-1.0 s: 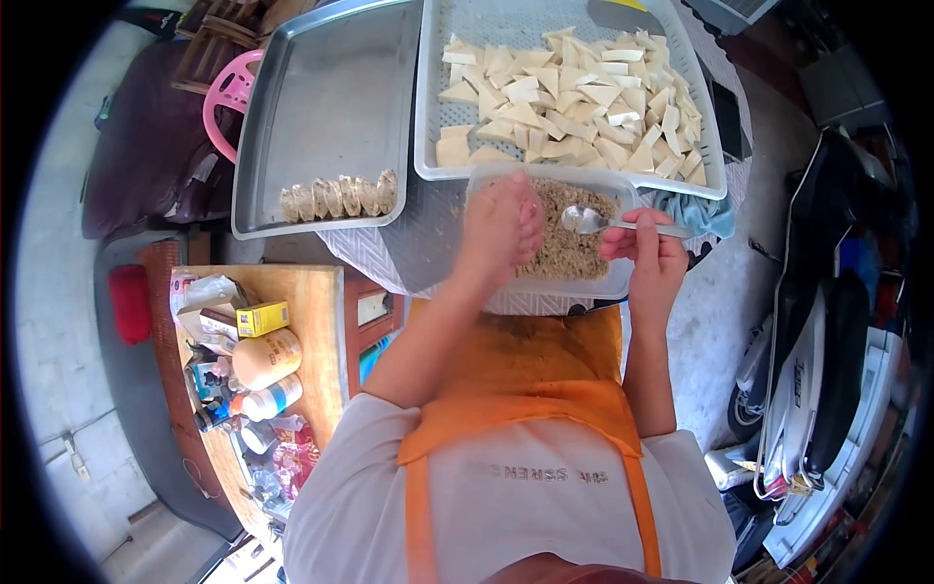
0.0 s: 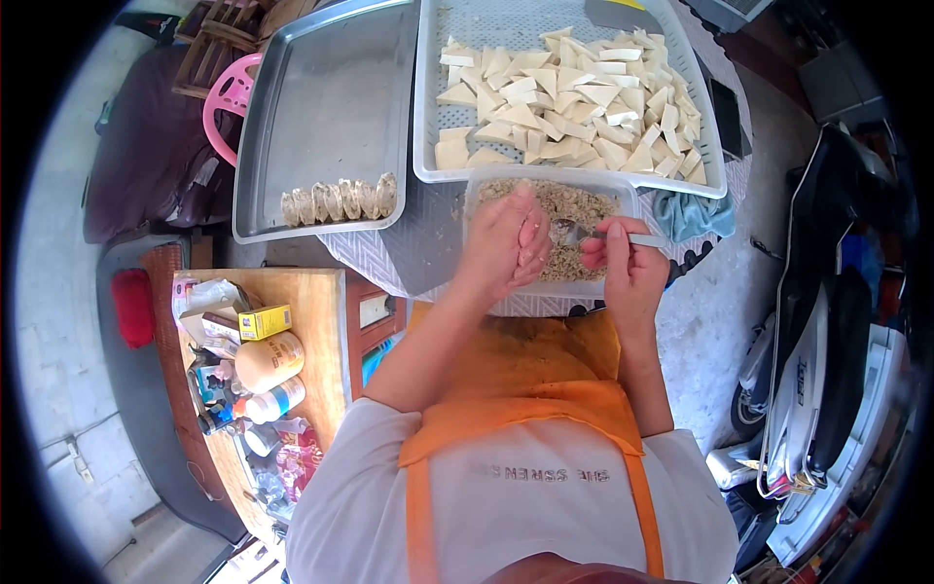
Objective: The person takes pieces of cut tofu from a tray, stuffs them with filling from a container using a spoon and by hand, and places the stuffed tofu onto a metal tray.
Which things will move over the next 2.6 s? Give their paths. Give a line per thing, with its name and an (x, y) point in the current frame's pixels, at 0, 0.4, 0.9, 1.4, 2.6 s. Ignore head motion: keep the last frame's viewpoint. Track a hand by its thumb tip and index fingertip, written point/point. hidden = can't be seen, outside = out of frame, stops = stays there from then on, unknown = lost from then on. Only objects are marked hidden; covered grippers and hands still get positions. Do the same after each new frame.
triangular tofu piece: (527, 204) (548, 217) (528, 222) (538, 223) (529, 231)
left hand: (522, 185)/(523, 237) (560, 215)/(569, 198) (534, 194)/(552, 209) (535, 200)/(546, 236) (521, 186)/(562, 200)
right hand: (615, 227)/(601, 229) (620, 223)/(598, 229) (637, 217)/(622, 217) (595, 226)/(588, 233) (600, 228)/(591, 233)

